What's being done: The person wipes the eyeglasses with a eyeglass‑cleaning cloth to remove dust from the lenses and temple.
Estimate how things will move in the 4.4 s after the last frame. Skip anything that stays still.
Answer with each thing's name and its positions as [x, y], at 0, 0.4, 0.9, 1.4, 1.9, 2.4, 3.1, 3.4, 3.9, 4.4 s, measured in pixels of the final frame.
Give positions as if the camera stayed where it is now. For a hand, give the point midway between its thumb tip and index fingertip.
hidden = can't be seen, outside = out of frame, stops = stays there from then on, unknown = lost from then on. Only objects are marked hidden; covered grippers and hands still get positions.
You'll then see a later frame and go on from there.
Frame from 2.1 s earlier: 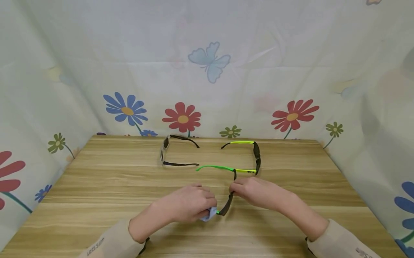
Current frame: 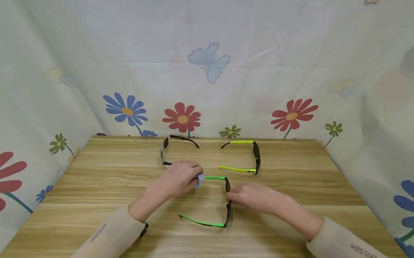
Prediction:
light blue cleaning cloth: [199, 180] [207, 179] [217, 177] [221, 177] [212, 177] [195, 180] [184, 175] [194, 176] [209, 179] [219, 181]
left hand: [204, 176] [210, 174] [220, 172] [222, 173] [214, 173] [200, 175] [191, 170] [201, 171] [215, 174] [224, 175]

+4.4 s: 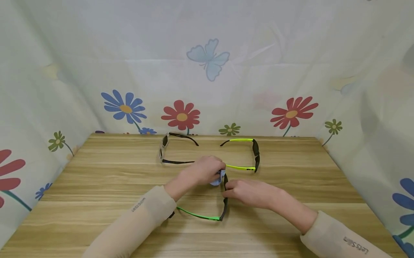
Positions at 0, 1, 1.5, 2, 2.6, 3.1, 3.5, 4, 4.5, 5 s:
light blue cleaning cloth: [218, 179] [204, 174] [186, 175] [180, 174] [180, 174] [180, 175] [180, 173] [177, 170] [172, 172] [165, 178]
sunglasses with green temples: [218, 196] [222, 193] [223, 187] [227, 175] [221, 166] [218, 161] stops
left hand: [223, 173] [209, 169] [192, 169] [186, 168] [186, 168] [187, 169] [186, 167] [184, 164] [179, 166] [175, 171]
right hand: [232, 195] [235, 190] [240, 185] [241, 176] [234, 167] [230, 162] [230, 159] [229, 157] [223, 158] [206, 165]

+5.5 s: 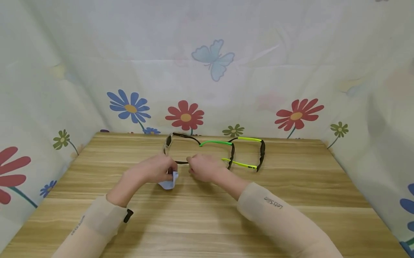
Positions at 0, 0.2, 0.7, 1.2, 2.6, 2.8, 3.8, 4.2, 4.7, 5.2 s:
light blue cleaning cloth: [169, 182] [170, 184] [171, 186] [172, 187] [173, 177] [178, 173] [183, 160] [192, 150] [194, 149] [189, 148]
clear-framed sunglasses with blue lenses and black temples: [173, 148] [173, 148] [172, 147] [170, 149] [191, 149] [197, 146] [201, 152] [203, 149] [204, 148] [209, 148]
left hand: [179, 176] [180, 178] [180, 179] [180, 180] [184, 169] [187, 164] [192, 148] [198, 152] [199, 152] [194, 150]
right hand: [195, 167] [190, 166] [183, 167] [184, 166] [204, 149] [209, 147] [213, 156] [214, 156] [215, 154] [220, 154]

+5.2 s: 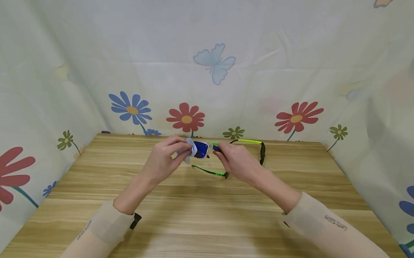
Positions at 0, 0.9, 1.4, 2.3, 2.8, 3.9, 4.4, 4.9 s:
light blue cleaning cloth: [190, 150] [201, 156] [193, 157] [204, 159] [204, 161] [185, 161] stops
clear-framed sunglasses with blue lenses and black temples: [210, 149] [209, 152] [213, 149] [212, 156] [215, 151] [200, 153] stops
left hand: [195, 151] [205, 159] [201, 155] [209, 160] [209, 162] [196, 152] [191, 152] [192, 152]
right hand: [220, 155] [216, 155] [224, 155] [222, 161] [224, 158] [232, 158] [234, 156] [235, 156]

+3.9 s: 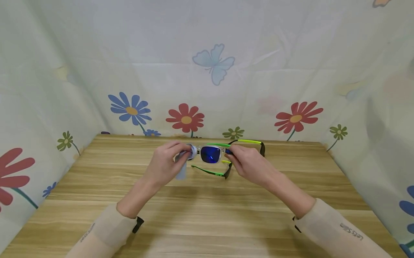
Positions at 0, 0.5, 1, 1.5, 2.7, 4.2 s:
light blue cleaning cloth: [184, 161] [184, 162] [184, 161] [191, 156] [187, 161] [187, 161]

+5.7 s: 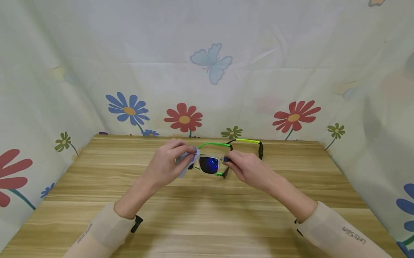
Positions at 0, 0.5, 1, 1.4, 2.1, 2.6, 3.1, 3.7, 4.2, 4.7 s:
light blue cleaning cloth: [188, 161] [189, 168] [190, 175] [193, 176] [197, 175] [199, 175] [193, 187] [196, 187] [201, 183] [200, 184]
clear-framed sunglasses with blue lenses and black temples: [199, 163] [200, 168] [200, 173] [202, 176] [203, 174] [204, 174] [203, 174] [198, 175] stops
left hand: [198, 155] [201, 163] [201, 169] [203, 172] [203, 174] [204, 175] [207, 177] [211, 167] [209, 177] [211, 177]
right hand: [228, 163] [228, 164] [230, 169] [230, 168] [232, 160] [228, 166] [227, 167] [221, 171] stops

